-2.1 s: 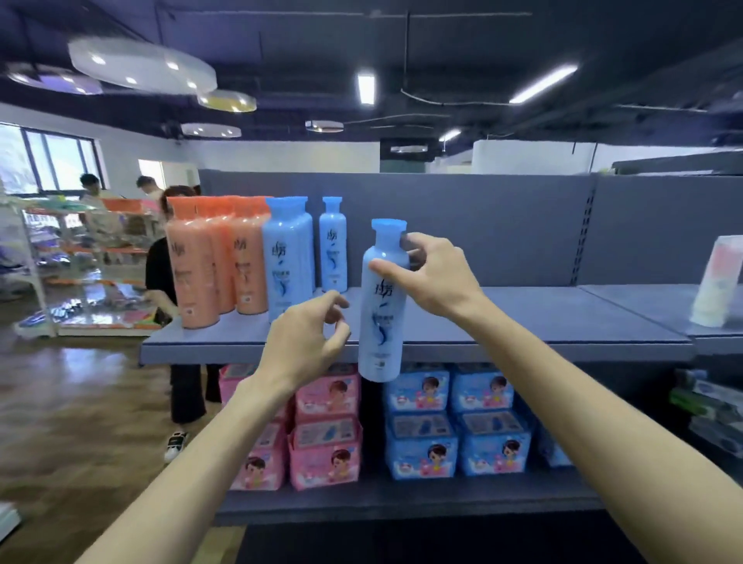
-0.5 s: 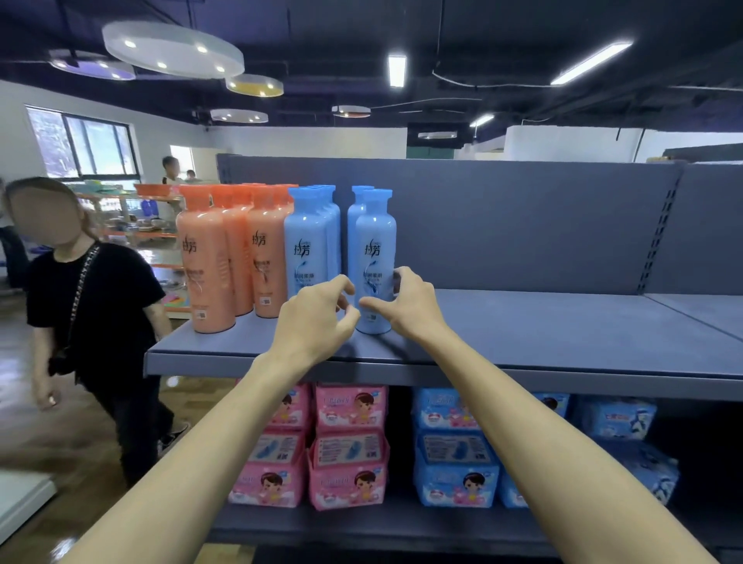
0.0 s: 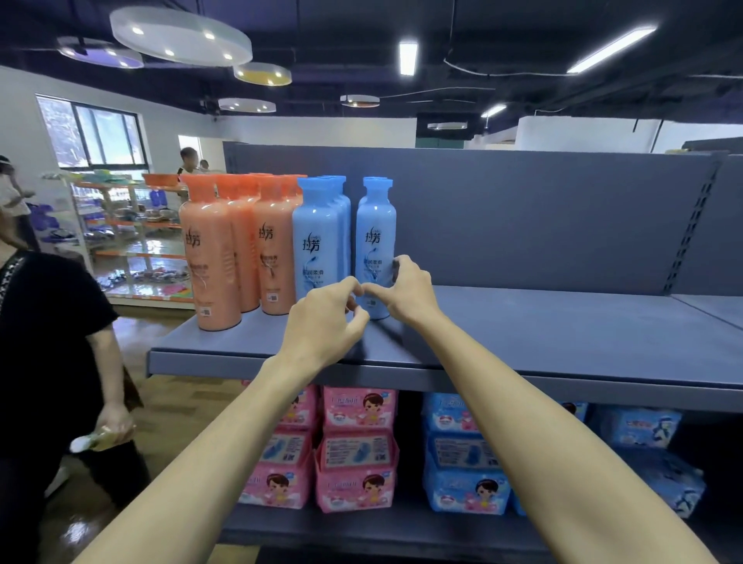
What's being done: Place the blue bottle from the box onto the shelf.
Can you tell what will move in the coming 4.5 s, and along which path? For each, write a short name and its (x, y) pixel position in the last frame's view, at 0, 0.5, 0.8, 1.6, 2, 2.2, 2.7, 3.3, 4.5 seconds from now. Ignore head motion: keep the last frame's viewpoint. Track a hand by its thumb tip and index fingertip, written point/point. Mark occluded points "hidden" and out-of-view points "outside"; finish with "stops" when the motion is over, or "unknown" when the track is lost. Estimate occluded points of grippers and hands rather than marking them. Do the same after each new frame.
left hand: (359, 305)/(360, 294) (360, 303)/(361, 291) (362, 302)/(363, 290) (355, 311)/(356, 298) (364, 311)/(364, 297) (369, 328)/(370, 313) (415, 463)/(418, 441) outside outside
right hand: (359, 288)/(388, 275) (358, 277)/(384, 265) (359, 275)/(383, 265) (363, 283)/(389, 276) (377, 288)/(399, 269) (390, 305)/(408, 282) (435, 458)/(442, 420) outside outside

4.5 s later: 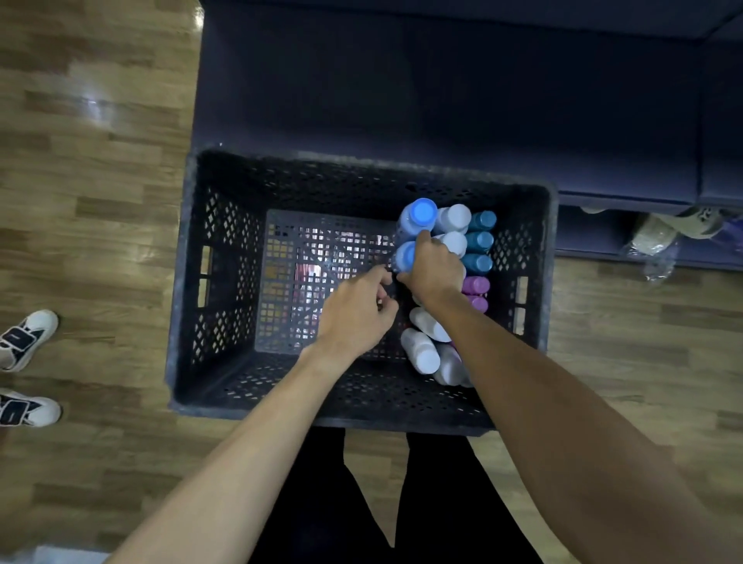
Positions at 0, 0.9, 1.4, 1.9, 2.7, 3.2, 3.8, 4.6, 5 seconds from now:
blue shampoo bottle: (404, 257) (473, 201) hidden hidden hidden hidden hidden hidden hidden
left hand: (391, 297)/(390, 281) (369, 191)/(379, 166) unknown
right hand: (405, 272)/(423, 243) (457, 216)/(500, 152) unknown

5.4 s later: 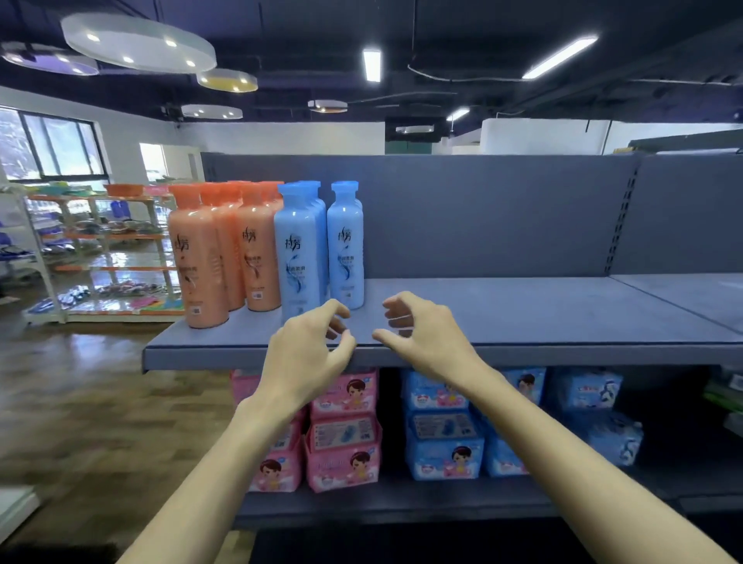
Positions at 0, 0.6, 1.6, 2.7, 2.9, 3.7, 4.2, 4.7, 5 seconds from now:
blue shampoo bottle: outside outside outside outside outside (431, 486) (434, 353) (413, 258) (392, 266)
left hand: (349, 331)/(350, 319) outside/(425, 556) outside outside outside (390, 478)/(396, 463) (375, 342)/(378, 325) (358, 268)/(361, 256) (354, 268)/(355, 257)
right hand: (374, 334)/(385, 309) outside outside outside outside (428, 476)/(428, 439) (426, 320)/(433, 305) (399, 214)/(409, 210) (378, 224)/(393, 226)

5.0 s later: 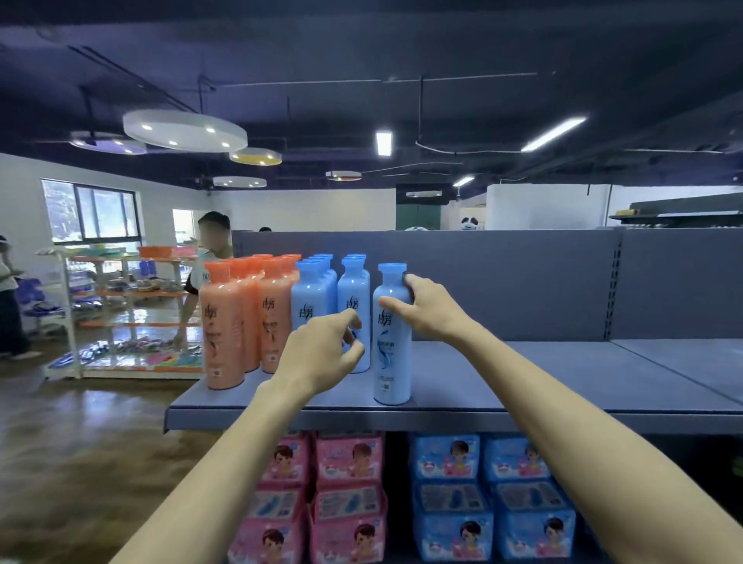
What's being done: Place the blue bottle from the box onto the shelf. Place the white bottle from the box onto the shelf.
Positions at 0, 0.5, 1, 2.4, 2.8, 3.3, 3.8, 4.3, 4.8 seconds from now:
blue shampoo bottle: (391, 335) (389, 333) (354, 326) (347, 323) stops
left hand: (358, 337)/(359, 327) (351, 342)/(353, 331) (334, 344)/(335, 335) outside/(405, 563) outside outside outside outside outside
right hand: (379, 298)/(393, 298) (377, 371)/(405, 347) (347, 359)/(369, 341) outside/(445, 553) outside outside outside outside outside

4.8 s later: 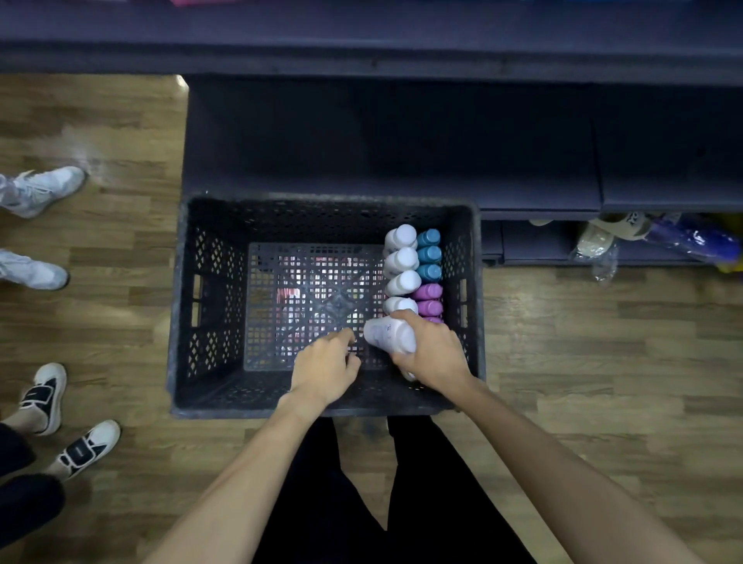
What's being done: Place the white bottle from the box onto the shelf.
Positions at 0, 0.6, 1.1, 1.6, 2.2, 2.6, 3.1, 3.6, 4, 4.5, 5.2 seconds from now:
white bottle: (389, 335) (407, 236) outside hidden hidden hidden hidden hidden hidden hidden hidden
left hand: (353, 350)/(350, 343) (351, 246)/(353, 227) outside unknown
right hand: (394, 350)/(392, 313) (409, 260)/(419, 198) outside unknown

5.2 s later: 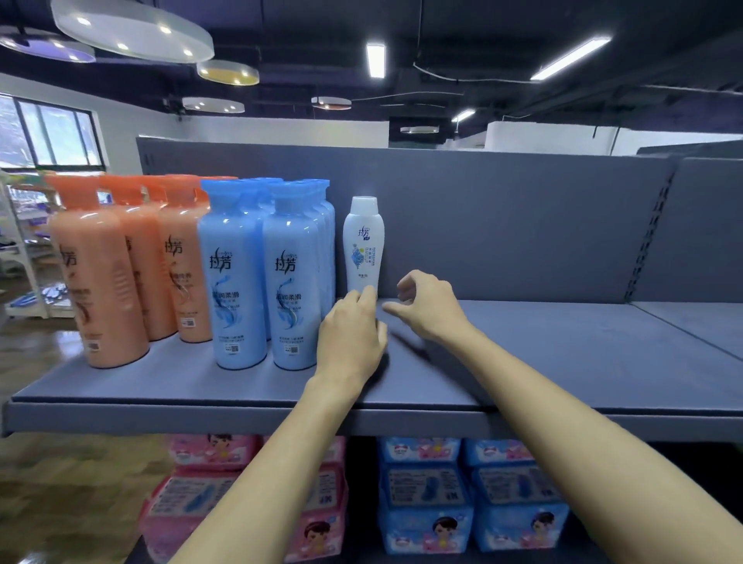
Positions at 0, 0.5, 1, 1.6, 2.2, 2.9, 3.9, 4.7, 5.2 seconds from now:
white bottle: hidden hidden outside outside outside outside outside (427, 390) (411, 307)
left hand: (374, 313)/(370, 303) (386, 362)/(385, 338) outside outside outside outside outside (363, 415)/(368, 379) (351, 348)/(353, 317)
right hand: (384, 304)/(401, 291) (417, 356)/(433, 334) outside outside outside outside outside (421, 349)/(433, 298) (404, 267)/(416, 250)

